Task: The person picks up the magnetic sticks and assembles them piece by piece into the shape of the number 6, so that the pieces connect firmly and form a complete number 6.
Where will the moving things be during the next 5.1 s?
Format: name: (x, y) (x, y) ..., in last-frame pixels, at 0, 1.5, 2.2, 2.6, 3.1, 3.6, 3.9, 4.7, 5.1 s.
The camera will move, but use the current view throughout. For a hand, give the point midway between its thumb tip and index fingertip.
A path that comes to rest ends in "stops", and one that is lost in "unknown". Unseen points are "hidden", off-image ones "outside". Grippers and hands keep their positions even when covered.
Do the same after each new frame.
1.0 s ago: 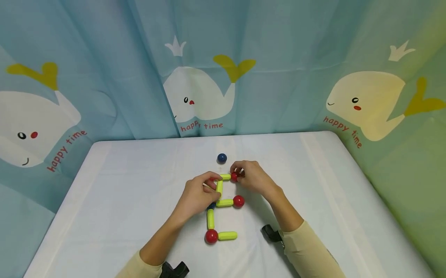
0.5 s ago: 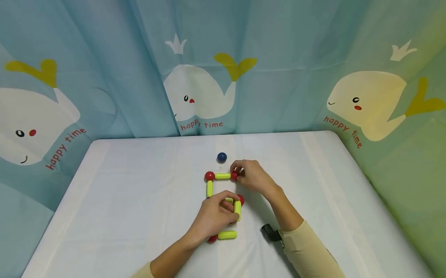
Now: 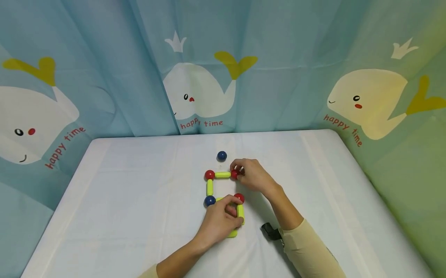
left hand: (252, 214) (227, 187) (222, 175) stops
right hand: (243, 175) (243, 174) (243, 175) (243, 175) (241, 168) (236, 155) (231, 156) (233, 156) (235, 157)

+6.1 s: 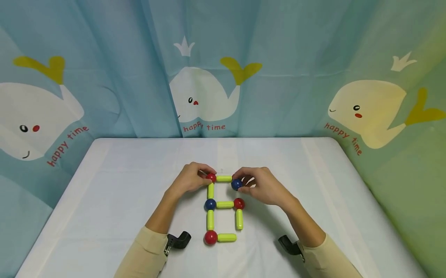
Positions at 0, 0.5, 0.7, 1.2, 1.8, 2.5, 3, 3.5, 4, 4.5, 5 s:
blue magnetic ball: (236, 185) (238, 202) (239, 208) (241, 223) (244, 241) (242, 244) (242, 238) stops
left hand: (222, 178) (222, 178) (222, 178) (222, 178) (222, 178) (222, 178) (222, 178) (222, 178) (222, 179) (216, 213) (223, 242)
right hand: (245, 187) (247, 204) (247, 211) (250, 226) (252, 244) (249, 246) (250, 240) (249, 235) (247, 212) (247, 205) (245, 205)

